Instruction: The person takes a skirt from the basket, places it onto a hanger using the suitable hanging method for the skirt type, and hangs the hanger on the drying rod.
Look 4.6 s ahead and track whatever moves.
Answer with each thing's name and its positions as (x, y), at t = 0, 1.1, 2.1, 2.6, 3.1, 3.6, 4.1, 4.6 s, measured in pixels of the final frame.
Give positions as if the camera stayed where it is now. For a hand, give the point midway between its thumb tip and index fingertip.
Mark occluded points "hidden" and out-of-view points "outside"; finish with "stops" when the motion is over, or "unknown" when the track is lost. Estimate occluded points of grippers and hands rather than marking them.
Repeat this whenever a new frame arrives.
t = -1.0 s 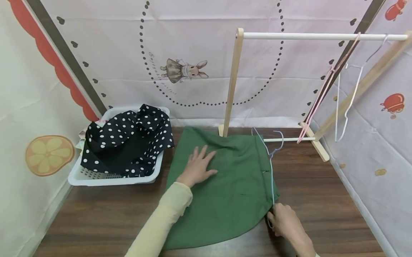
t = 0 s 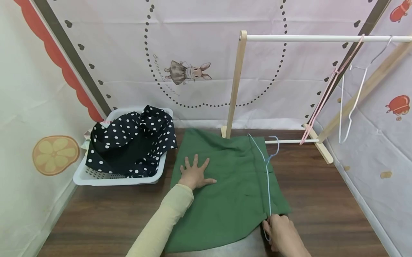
blue wire hanger: (267, 168) (255, 164) (243, 164) (252, 164) (248, 165) (238, 164) (236, 169) (235, 167)
right hand: (258, 227) (244, 219) (234, 216) (238, 216) (236, 216) (231, 214) (227, 222) (225, 222)

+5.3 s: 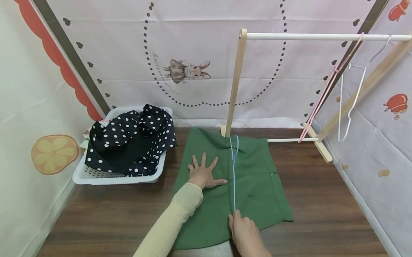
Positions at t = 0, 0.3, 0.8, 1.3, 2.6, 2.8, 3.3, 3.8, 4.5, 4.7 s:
green skirt: (229, 188) (230, 189) (229, 190) (230, 188) (257, 198) (252, 191) (241, 191) (236, 170) stops
blue wire hanger: (234, 167) (233, 161) (236, 159) (251, 151) (269, 129) (266, 125) (250, 123) (232, 103) (231, 109) (232, 109)
left hand: (214, 168) (214, 168) (201, 170) (210, 165) (193, 133) (182, 127) (181, 134) (164, 135) (159, 138) (160, 138)
right hand: (222, 219) (222, 212) (225, 215) (243, 212) (314, 199) (308, 188) (293, 171) (297, 157) (300, 156) (298, 150)

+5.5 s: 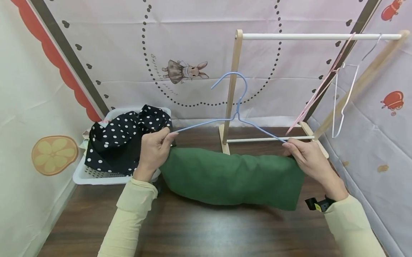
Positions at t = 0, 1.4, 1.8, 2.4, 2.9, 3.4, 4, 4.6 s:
green skirt: (233, 178) (284, 166) (297, 171) (268, 159) (261, 134) (278, 130) (294, 124) (305, 124)
blue wire hanger: (236, 117) (289, 95) (308, 95) (287, 89) (294, 63) (313, 70) (330, 69) (337, 70)
right hand: (276, 148) (340, 151) (352, 160) (303, 152) (297, 122) (309, 119) (325, 117) (339, 123)

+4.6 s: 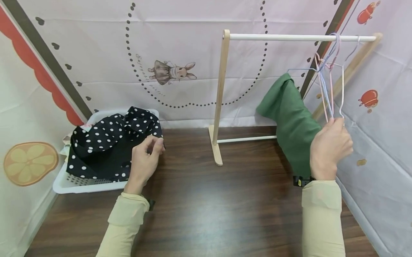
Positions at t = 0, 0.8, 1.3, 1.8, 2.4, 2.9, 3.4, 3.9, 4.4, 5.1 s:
black polka-dot skirt: (113, 144) (113, 144) (113, 144) (113, 144) (113, 144) (113, 144) (116, 143) (120, 145) (137, 133) (167, 137)
left hand: (155, 144) (157, 148) (159, 148) (164, 154) (150, 149) (130, 150) (131, 162) (111, 120) (126, 87) (175, 80)
right hand: (323, 122) (322, 125) (326, 128) (277, 145) (235, 165) (230, 172) (231, 176) (227, 176) (217, 168) (195, 141)

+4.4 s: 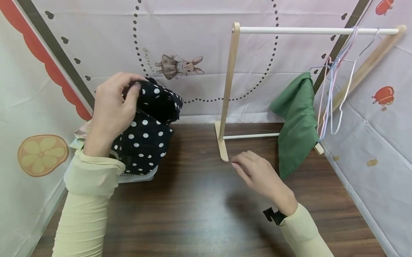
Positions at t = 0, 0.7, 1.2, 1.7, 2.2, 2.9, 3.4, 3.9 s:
black polka-dot skirt: (144, 128) (175, 134) (206, 140) (210, 150) (202, 149) (202, 153) (201, 152) hidden
left hand: (134, 82) (183, 75) (206, 85) (195, 92) (172, 96) (157, 96) (147, 101) unknown
right hand: (223, 165) (202, 138) (211, 147) (221, 143) (248, 133) (236, 160) (246, 157) unknown

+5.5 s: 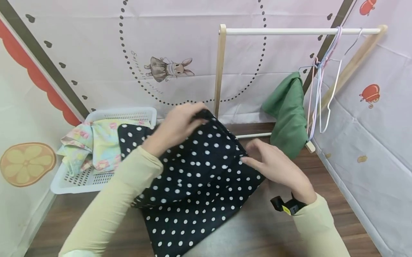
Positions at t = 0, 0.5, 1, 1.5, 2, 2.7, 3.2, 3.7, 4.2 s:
black polka-dot skirt: (196, 182) (206, 192) (212, 184) (213, 186) (210, 172) (206, 182) (205, 181) stops
left hand: (201, 118) (219, 140) (159, 144) (162, 142) (114, 110) (178, 140) (191, 172) (186, 180) (181, 184)
right hand: (234, 153) (225, 139) (244, 135) (249, 137) (273, 130) (243, 133) (237, 136) (223, 164) (220, 167)

